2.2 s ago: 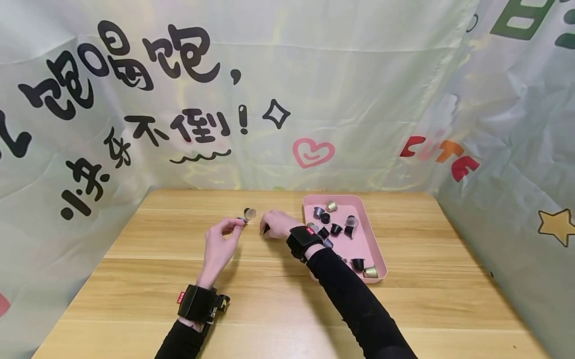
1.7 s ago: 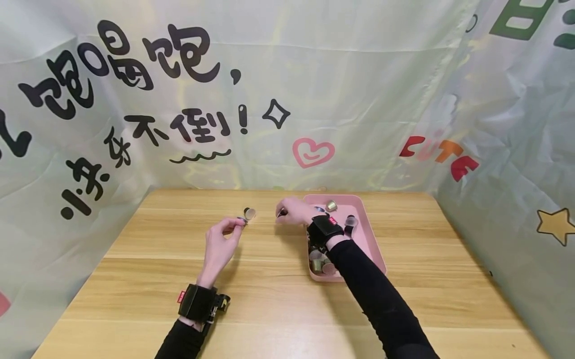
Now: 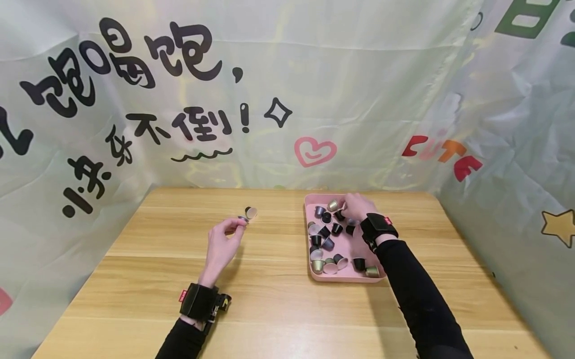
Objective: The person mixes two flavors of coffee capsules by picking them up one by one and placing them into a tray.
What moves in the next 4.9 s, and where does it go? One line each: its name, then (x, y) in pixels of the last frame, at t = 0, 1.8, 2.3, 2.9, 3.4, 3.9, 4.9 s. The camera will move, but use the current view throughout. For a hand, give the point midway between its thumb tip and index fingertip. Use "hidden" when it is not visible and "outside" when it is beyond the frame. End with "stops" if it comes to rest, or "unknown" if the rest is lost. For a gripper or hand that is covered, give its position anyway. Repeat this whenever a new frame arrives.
right hand: (346, 211) (317, 229) (319, 229) (321, 231) stops

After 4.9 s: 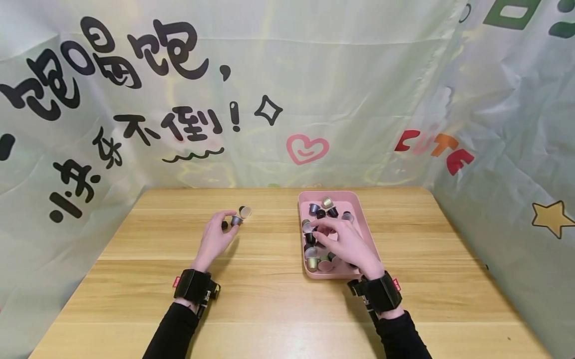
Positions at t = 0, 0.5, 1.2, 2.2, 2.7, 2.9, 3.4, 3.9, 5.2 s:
black coffee capsule: (225, 225) (223, 226) (230, 229) (288, 211) (306, 208) (311, 217) stops
left hand: (240, 221) (231, 226) (238, 231) (297, 212) (309, 209) (303, 209) (271, 211) (251, 212) (243, 228)
right hand: (316, 232) (317, 232) (322, 230) (332, 228) (333, 228) (333, 229) (332, 229) (335, 230) (341, 233)

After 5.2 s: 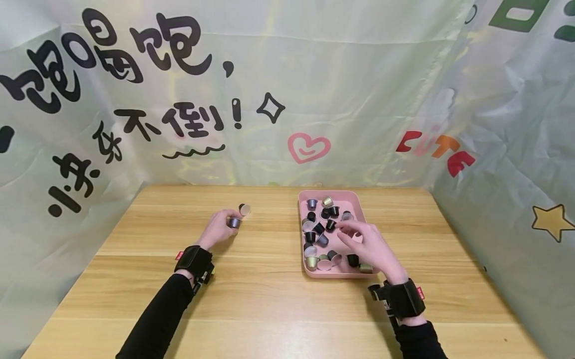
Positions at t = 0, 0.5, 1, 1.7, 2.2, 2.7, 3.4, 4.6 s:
blue-gray coffee capsule: (234, 222) (238, 224) (263, 224) (308, 234) (347, 247) stops
left hand: (243, 226) (248, 226) (273, 227) (319, 235) (330, 234) (315, 237) (265, 240) (252, 244)
right hand: (342, 232) (349, 229) (352, 229) (352, 229) (353, 228) (352, 229) (311, 223) (260, 206)

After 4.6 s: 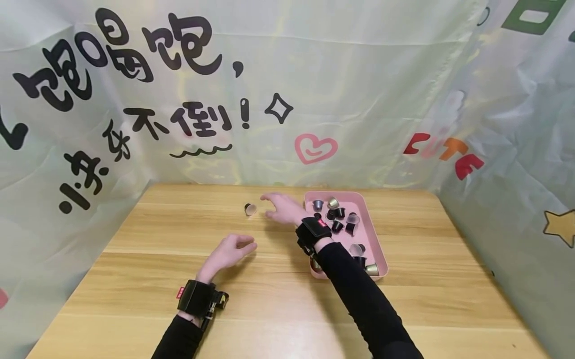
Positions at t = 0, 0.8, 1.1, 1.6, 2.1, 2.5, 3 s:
dark coffee capsule with silver lid: (250, 209) (250, 209) (253, 209) hidden hidden hidden (295, 216)
right hand: (267, 206) (254, 212) (256, 214) (267, 220) (272, 222) (267, 216) (294, 218)

